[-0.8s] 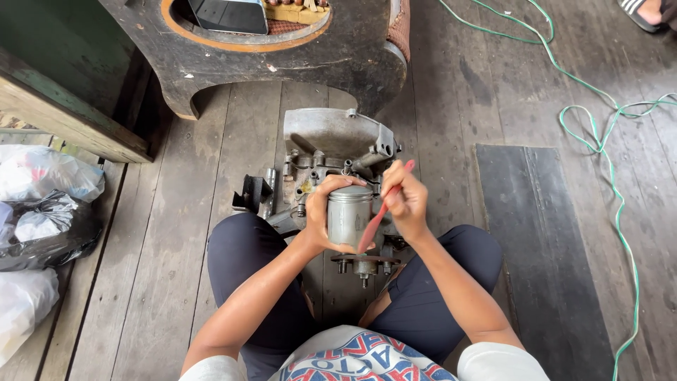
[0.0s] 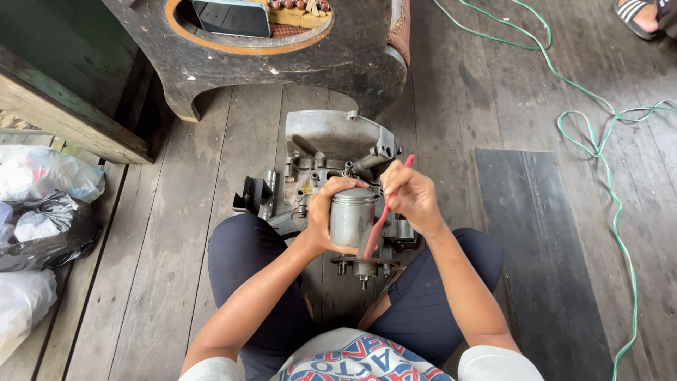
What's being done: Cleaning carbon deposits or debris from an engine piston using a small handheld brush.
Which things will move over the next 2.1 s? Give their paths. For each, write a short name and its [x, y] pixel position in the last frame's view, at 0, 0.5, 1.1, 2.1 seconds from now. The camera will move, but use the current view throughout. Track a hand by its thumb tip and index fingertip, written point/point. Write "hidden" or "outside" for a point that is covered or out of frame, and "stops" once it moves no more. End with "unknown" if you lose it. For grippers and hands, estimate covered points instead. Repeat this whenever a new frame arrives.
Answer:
red toothbrush: [385, 211] [394, 197] [385, 199] [395, 186]
right hand: [388, 196]/[390, 190] [397, 190]/[399, 183] [390, 186]/[391, 183] [400, 172]/[401, 173]

